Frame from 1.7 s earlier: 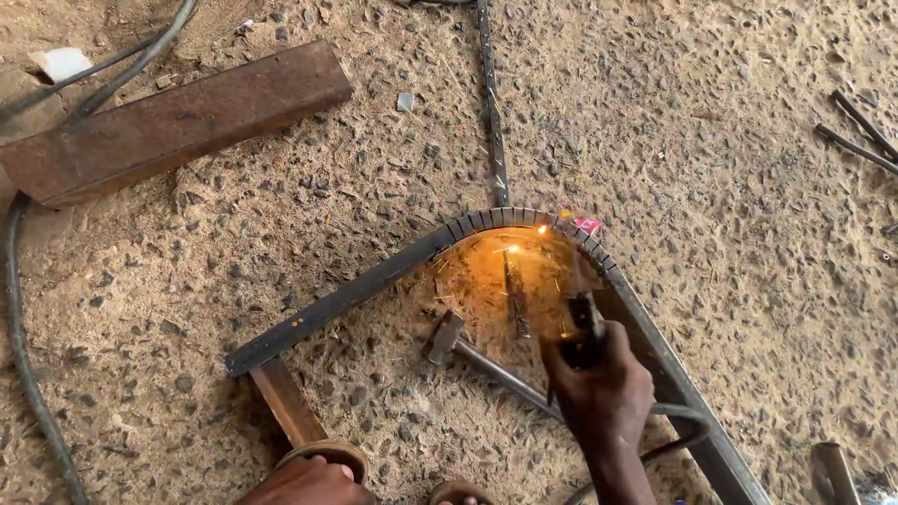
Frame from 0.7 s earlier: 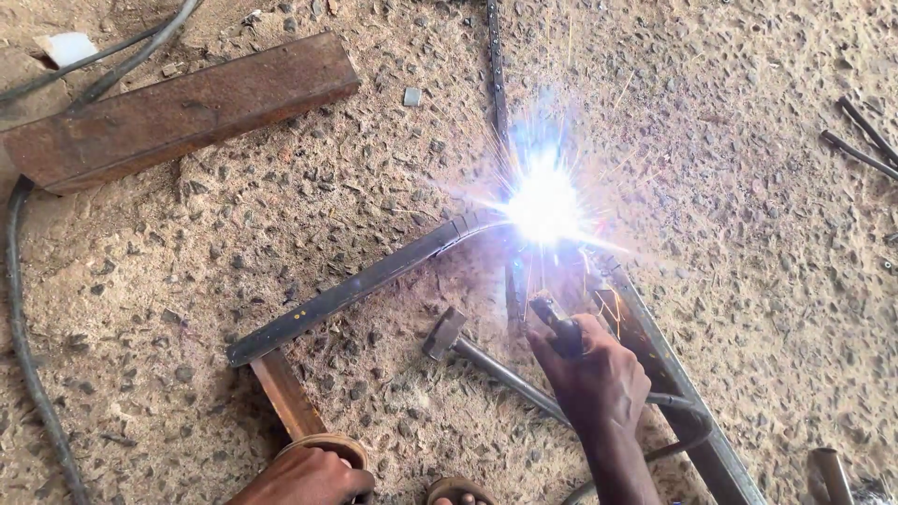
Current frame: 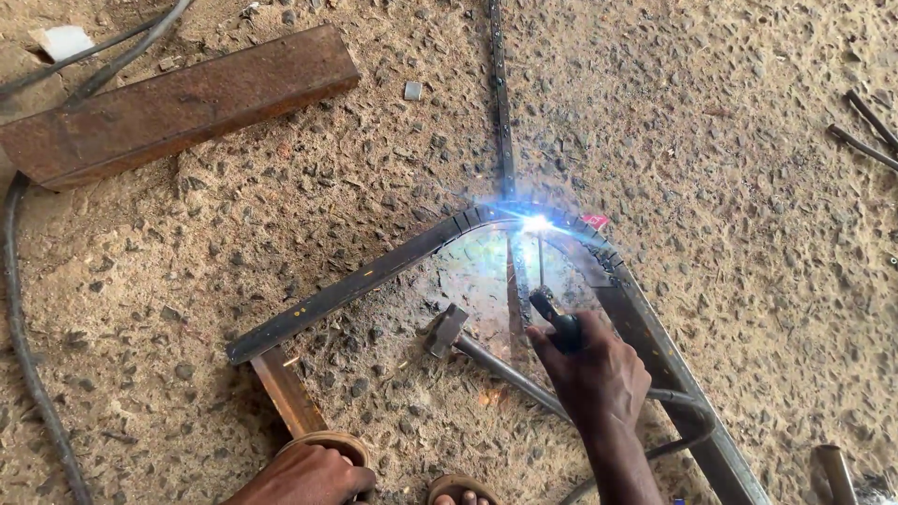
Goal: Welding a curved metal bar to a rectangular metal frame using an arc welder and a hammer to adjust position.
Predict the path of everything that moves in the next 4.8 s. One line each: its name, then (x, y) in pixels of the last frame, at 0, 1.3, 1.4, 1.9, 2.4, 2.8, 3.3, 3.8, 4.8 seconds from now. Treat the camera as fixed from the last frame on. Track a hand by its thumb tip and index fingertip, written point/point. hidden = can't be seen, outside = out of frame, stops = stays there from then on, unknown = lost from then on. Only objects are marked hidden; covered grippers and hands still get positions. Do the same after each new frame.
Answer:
black welding electrode holder with rod: (557, 318) (557, 314) (556, 314) (556, 308) (550, 303) (548, 307) (546, 305) (549, 298) (537, 302)
left hand: (364, 498)/(350, 490) outside outside outside outside outside outside outside outside
right hand: (531, 335)/(564, 331) (530, 322)/(564, 329) (529, 323)/(564, 330) (530, 320)/(566, 321) (524, 316)/(557, 315) (520, 317)/(558, 323) (519, 317)/(558, 326) (523, 306)/(559, 318) (511, 310)/(546, 309)

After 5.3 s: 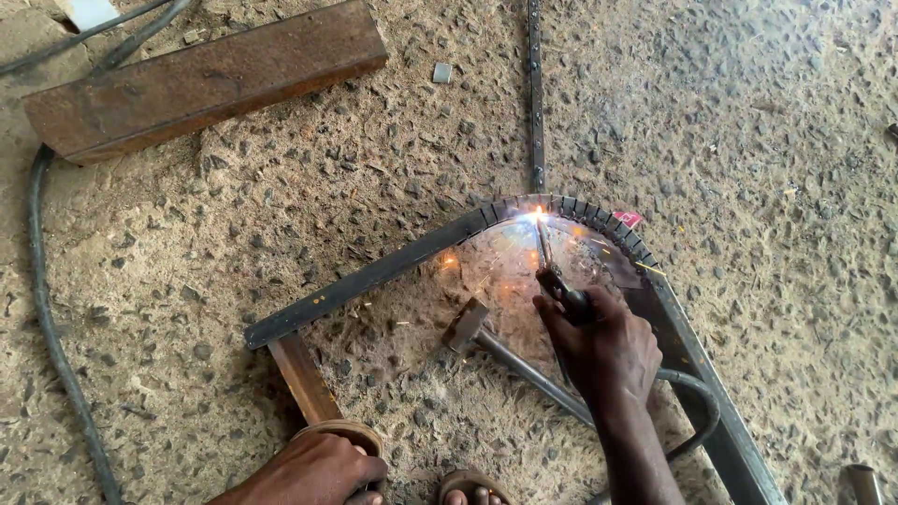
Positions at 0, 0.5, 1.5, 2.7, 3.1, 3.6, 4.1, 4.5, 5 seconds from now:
black welding electrode holder with rod: (565, 296) (576, 293) (564, 295) (523, 378) (494, 343) (496, 341) stops
left hand: (382, 495)/(360, 491) (379, 490)/(357, 492) (377, 491)/(355, 486) (457, 436)/(446, 395) (440, 401)/(441, 357) (438, 400)/(448, 346) (439, 401)/(458, 348) (437, 401)/(452, 348) (439, 404)/(449, 354)
right hand: (538, 305)/(572, 312) (549, 300)/(578, 306) (533, 304)/(565, 315) (506, 372)/(501, 365) (459, 336)/(488, 327) (466, 327)/(493, 315) (469, 329)/(491, 320) (468, 327)/(489, 327) (476, 333)/(497, 323)

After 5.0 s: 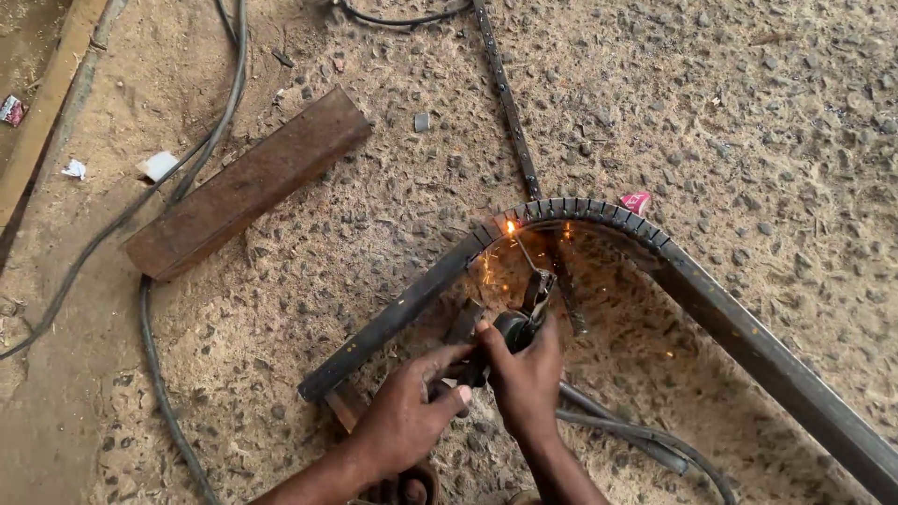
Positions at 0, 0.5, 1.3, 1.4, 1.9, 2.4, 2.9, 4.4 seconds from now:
black welding electrode holder with rod: (514, 328) (510, 328) (502, 320) (502, 321) (503, 325) (501, 326) (497, 330) (493, 332)
right hand: (485, 325)/(511, 315) (479, 323)/(500, 310) (473, 320)/(495, 316) (473, 319)/(495, 315) (471, 327)/(496, 322) (472, 324)/(492, 314) (470, 330)/(490, 321) (463, 335)/(488, 323)

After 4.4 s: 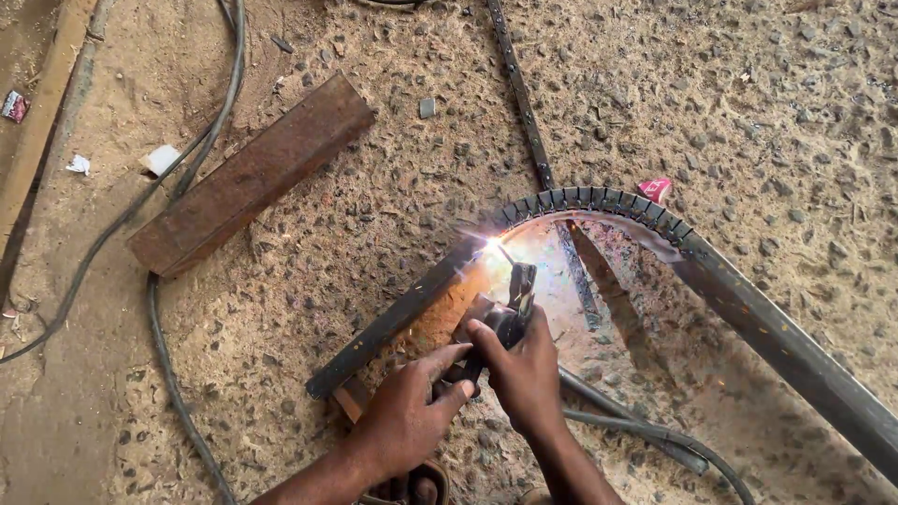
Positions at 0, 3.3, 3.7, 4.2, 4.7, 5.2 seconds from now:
black welding electrode holder with rod: (505, 324) outside (633, 452) (577, 395) (596, 386) (599, 377)
left hand: (471, 385)/(468, 346) outside outside (589, 463)/(592, 440) (609, 447)/(606, 421) (614, 451)/(611, 431)
right hand: (474, 326)/(500, 314) outside (604, 503)/(633, 408) (553, 436)/(555, 351) (572, 407)/(584, 334) (573, 411)/(585, 339)

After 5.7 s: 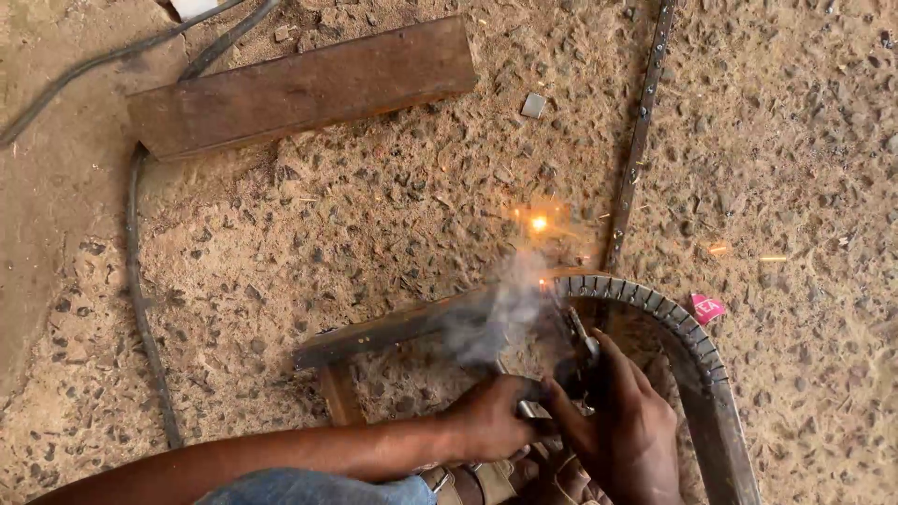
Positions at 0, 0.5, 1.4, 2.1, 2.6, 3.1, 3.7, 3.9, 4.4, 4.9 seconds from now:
right hand: (550, 385)/(599, 330) (552, 389)/(596, 333) (552, 386)/(616, 353) (553, 388)/(616, 360) (553, 389)/(612, 360) unknown

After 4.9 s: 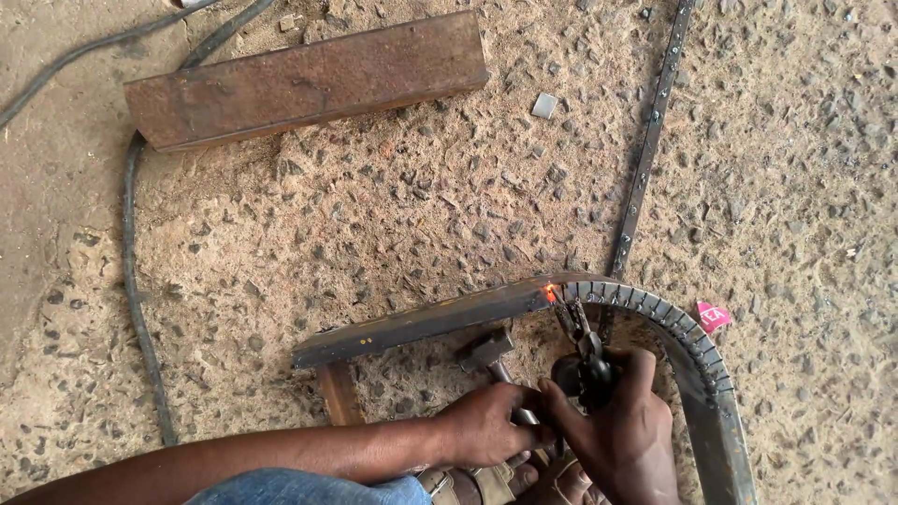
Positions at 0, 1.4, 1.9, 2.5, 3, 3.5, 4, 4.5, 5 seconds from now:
right hand: (547, 388)/(613, 359) (546, 391)/(611, 361) (532, 393)/(602, 364) (539, 390)/(588, 359) (543, 385)/(606, 359) (543, 394)/(610, 369) (543, 396)/(611, 371) unknown

